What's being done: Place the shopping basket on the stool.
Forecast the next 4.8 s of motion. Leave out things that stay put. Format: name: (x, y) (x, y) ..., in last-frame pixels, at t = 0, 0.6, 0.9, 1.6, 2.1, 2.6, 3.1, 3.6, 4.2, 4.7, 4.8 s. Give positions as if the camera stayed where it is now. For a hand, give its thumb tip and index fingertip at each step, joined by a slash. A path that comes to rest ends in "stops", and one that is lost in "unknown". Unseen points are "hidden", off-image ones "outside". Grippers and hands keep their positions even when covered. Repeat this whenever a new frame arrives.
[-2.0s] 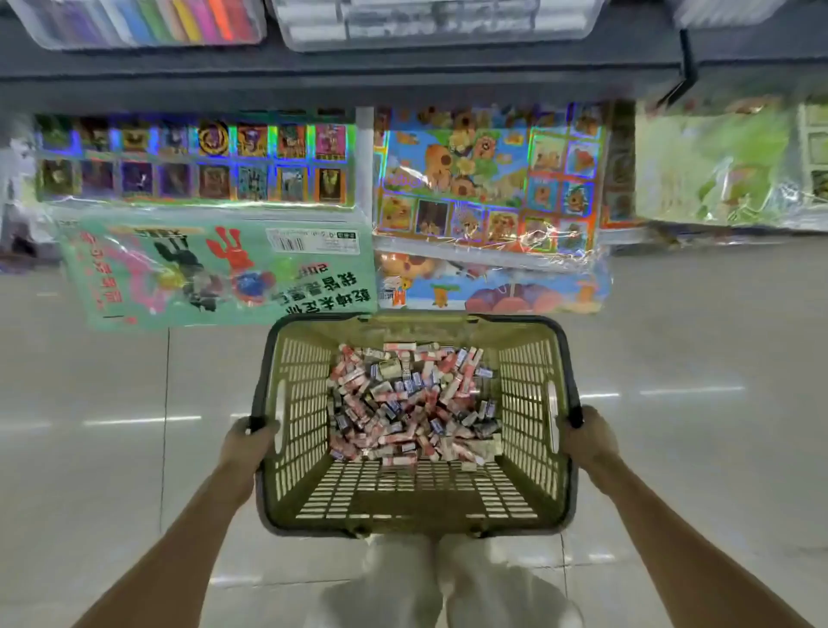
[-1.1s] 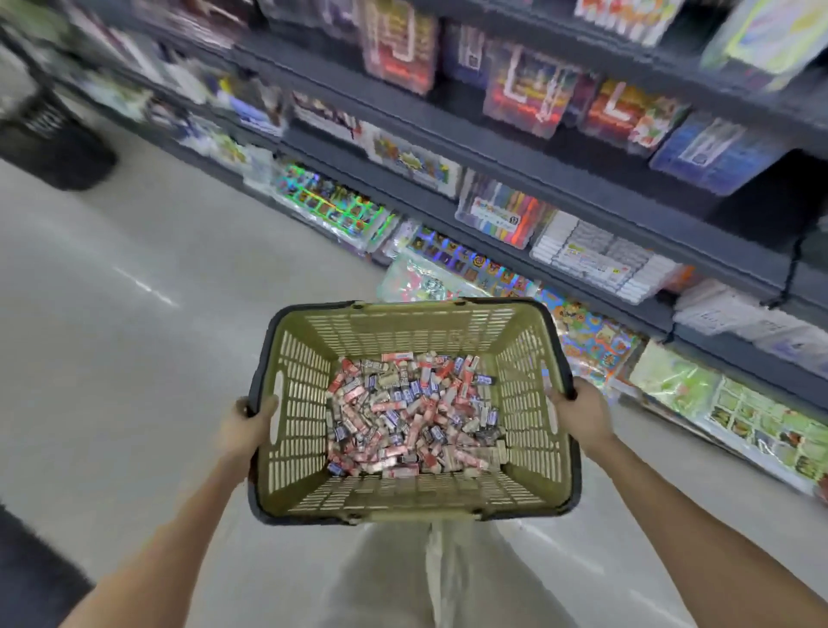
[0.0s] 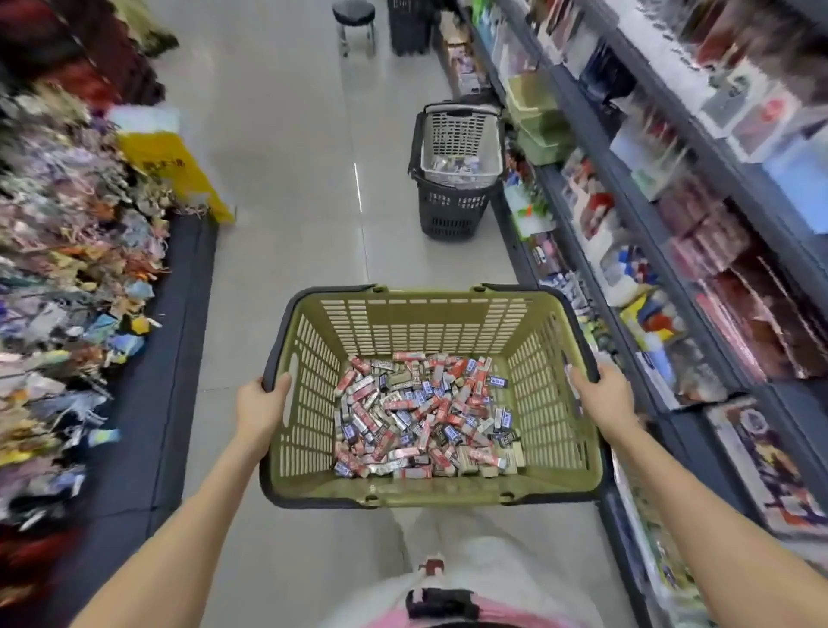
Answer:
olive green shopping basket: (433, 398) (354, 172) (353, 90) outside outside outside outside outside outside outside outside
left hand: (286, 374)/(286, 382) (248, 145)/(246, 160) (262, 64)/(260, 73) outside outside outside outside outside outside outside outside
right hand: (569, 367)/(576, 374) (447, 140)/(459, 151) (435, 67)/(436, 72) outside outside outside outside outside outside outside outside

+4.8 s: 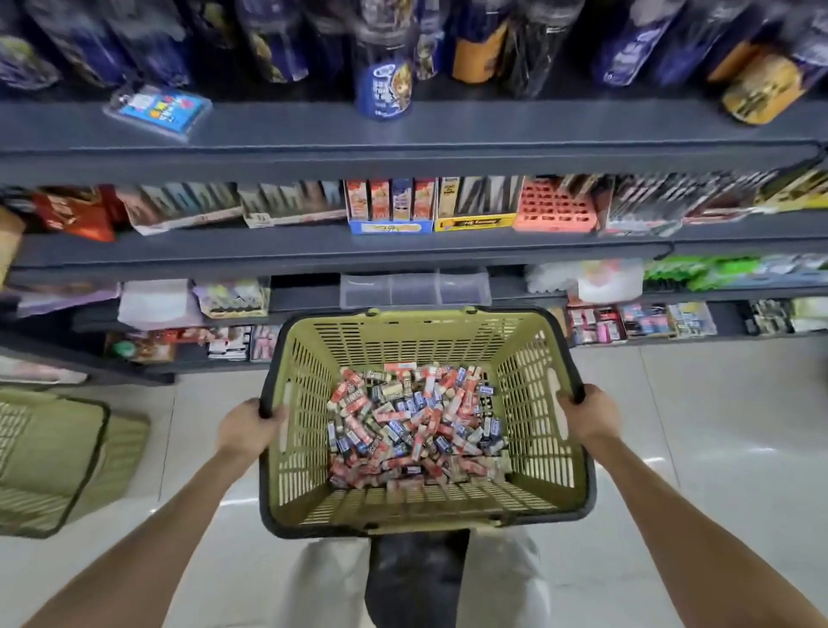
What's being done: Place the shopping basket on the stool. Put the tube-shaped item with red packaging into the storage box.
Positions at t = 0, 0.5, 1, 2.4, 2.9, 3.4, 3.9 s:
bunch of red-wrapped eraser sticks: hidden hidden hidden hidden (422, 387) (410, 387) (393, 385)
left hand: (287, 403)/(276, 419) (316, 405)/(307, 423) (319, 406)/(304, 409) (391, 378)/(387, 360) (420, 371)/(429, 369) (421, 380)/(422, 376) (410, 373)/(405, 371)
right hand: (559, 390)/(566, 402) (525, 393)/(530, 402) (526, 385)/(535, 386) (446, 398)/(448, 390) (417, 401)/(425, 366) (417, 394)/(409, 379) (445, 380)/(461, 372)

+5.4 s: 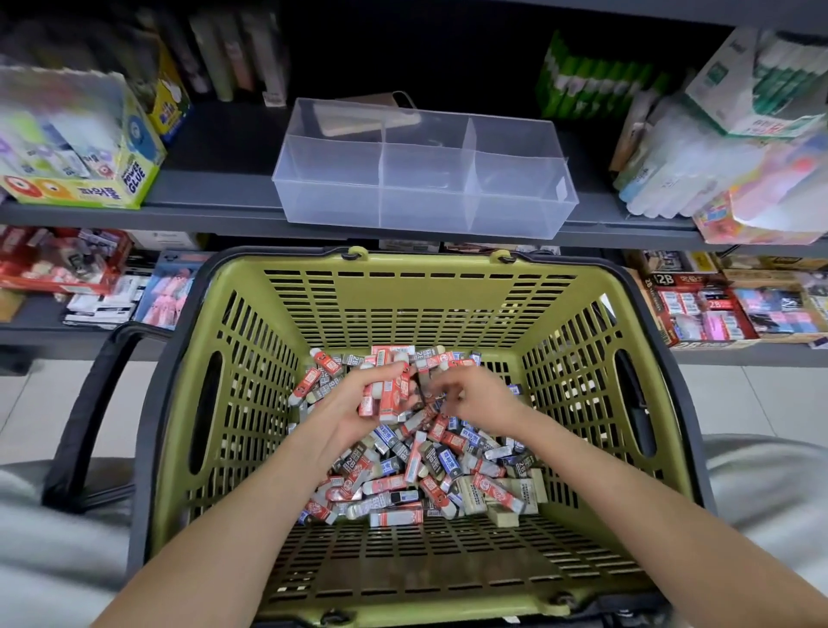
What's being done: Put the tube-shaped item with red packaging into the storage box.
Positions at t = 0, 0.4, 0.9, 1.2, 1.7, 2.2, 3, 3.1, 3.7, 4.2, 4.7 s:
clear plastic divided storage box: (424, 170) (424, 170) (424, 170) (424, 170) (428, 172) (455, 199) (467, 187) stops
bunch of red-wrapped eraser sticks: (384, 392) (377, 387) (366, 357) (372, 318) (327, 226) (269, 183) (291, 195) (290, 195) (282, 192) stops
red-wrapped eraser stick: hidden hidden hidden (432, 333) (445, 129) (467, 179) (357, 182) (351, 181) (336, 185) stops
red-wrapped eraser stick: hidden hidden hidden hidden hidden hidden hidden hidden hidden (373, 144) (432, 191)
left hand: (410, 376)/(411, 375) (397, 363)/(399, 369) (393, 337)/(390, 338) (398, 309)/(387, 272) (350, 207)/(326, 179) (284, 161)/(267, 144) (304, 172)/(308, 168) (304, 172)/(309, 168) (293, 164)/(294, 163) (299, 162)/(297, 152) (292, 160)/(291, 155)
right hand: (446, 403)/(424, 385) (432, 434)/(417, 406) (432, 372)/(428, 377) (417, 305)/(395, 343) (439, 129)/(433, 173) (460, 173)/(467, 224) (350, 179)/(360, 184) (340, 179)/(356, 186) (330, 142)/(350, 175) (360, 139)/(379, 158) (419, 184)/(452, 184)

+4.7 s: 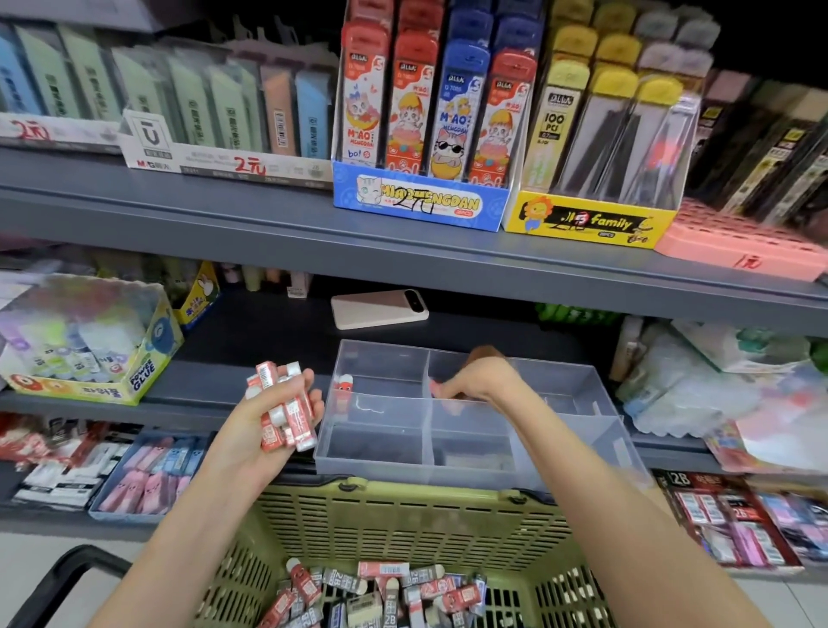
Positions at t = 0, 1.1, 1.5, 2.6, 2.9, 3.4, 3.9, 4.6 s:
bunch of red-wrapped eraser sticks: (282, 407) (334, 396) (317, 391) (286, 392) (259, 400) (267, 406) (288, 415) (279, 424)
red-wrapped eraser stick: hidden (473, 349) (454, 396) hidden hidden hidden hidden hidden
red-wrapped eraser stick: hidden hidden hidden (406, 357) (381, 378) (361, 392) stops
red-wrapped eraser stick: hidden hidden hidden hidden hidden hidden (292, 397) (375, 387)
left hand: (302, 381)/(303, 369) (371, 372)/(348, 353) (348, 368)/(332, 352) (311, 356)/(302, 347) (289, 369)/(268, 373) (292, 373)/(284, 377) (262, 346)/(330, 371) (264, 354)/(298, 387)
right hand: (425, 388)/(458, 388) (477, 337)/(478, 344) (442, 373)/(457, 375) (413, 366)/(405, 380) (377, 372)/(387, 380) (374, 385)/(385, 384) (281, 394)/(271, 367) (369, 385)/(394, 381)

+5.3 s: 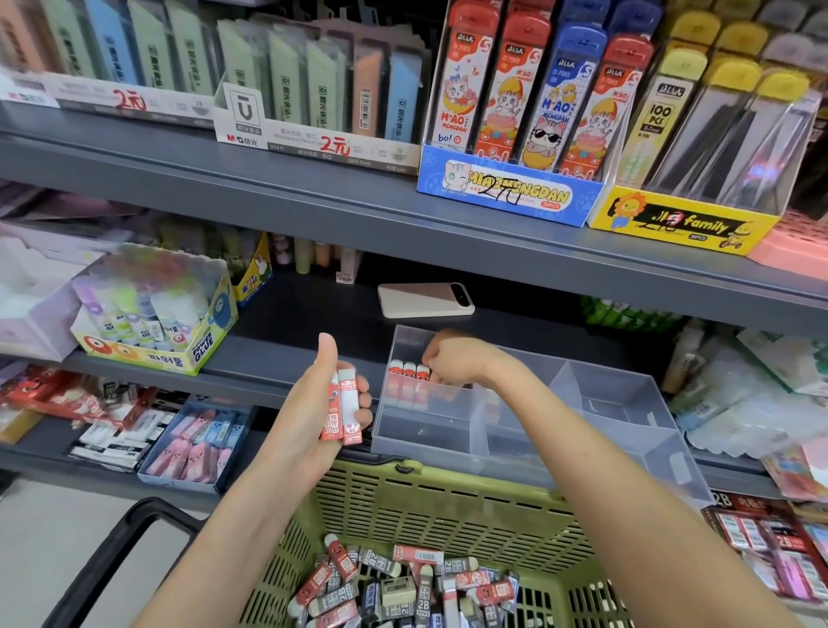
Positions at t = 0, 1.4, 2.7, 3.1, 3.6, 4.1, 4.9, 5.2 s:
bunch of red-wrapped eraser sticks: (342, 405) (424, 400) (357, 382) (355, 388) (379, 383) hidden hidden hidden
red-wrapped eraser stick: hidden hidden (458, 351) (438, 384) stops
red-wrapped eraser stick: hidden hidden hidden hidden hidden (563, 360) (572, 377) (537, 385)
red-wrapped eraser stick: hidden hidden hidden hidden hidden (430, 389) (500, 391) (476, 377)
left hand: (331, 334)/(357, 368) (431, 326)/(446, 361) (343, 327)/(366, 347) (345, 335)/(372, 354) (388, 350)/(400, 357) (427, 355)/(458, 366) (517, 368)/(536, 376) (492, 356)/(495, 359)
right hand: (447, 365)/(448, 380) (504, 388)/(531, 387) (456, 336)/(465, 324) (448, 359)/(440, 361) (408, 351)/(397, 343) (574, 346)/(572, 340) (556, 375)/(565, 354) (526, 376)/(536, 374)

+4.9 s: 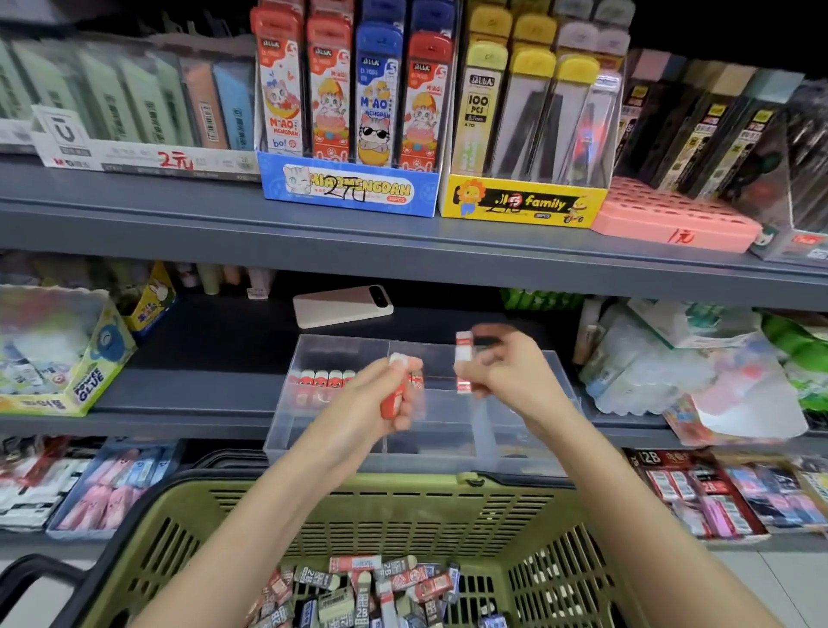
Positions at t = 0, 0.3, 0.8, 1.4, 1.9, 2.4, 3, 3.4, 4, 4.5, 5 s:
red-wrapped eraser stick: (463, 363) (443, 375) (430, 391) (429, 402) stops
red-wrapped eraser stick: (395, 386) (368, 375) (378, 378) (358, 382) (365, 390) (376, 392) stops
red-wrapped eraser stick: hidden hidden hidden hidden hidden hidden (415, 575) (411, 586) (434, 590) hidden hidden
small bunch of red-wrapped eraser sticks: hidden hidden hidden hidden hidden hidden hidden hidden (367, 574) outside outside
left hand: (405, 361)/(427, 366) (378, 353)/(385, 355) (378, 363)/(383, 353) (353, 359)/(347, 359) (298, 408)/(297, 379) (292, 410)/(293, 379) (326, 585)/(336, 560) (345, 573)/(348, 542) (366, 569)/(362, 569) outside/(363, 600) outside
right hand: (454, 363)/(463, 341) (434, 367)/(447, 365) (446, 372)/(447, 380) (353, 353)/(347, 351) (351, 364)/(353, 360) (368, 353)/(369, 362) (427, 583)/(424, 554) (419, 597)/(415, 568) (424, 599)/(432, 596) outside outside

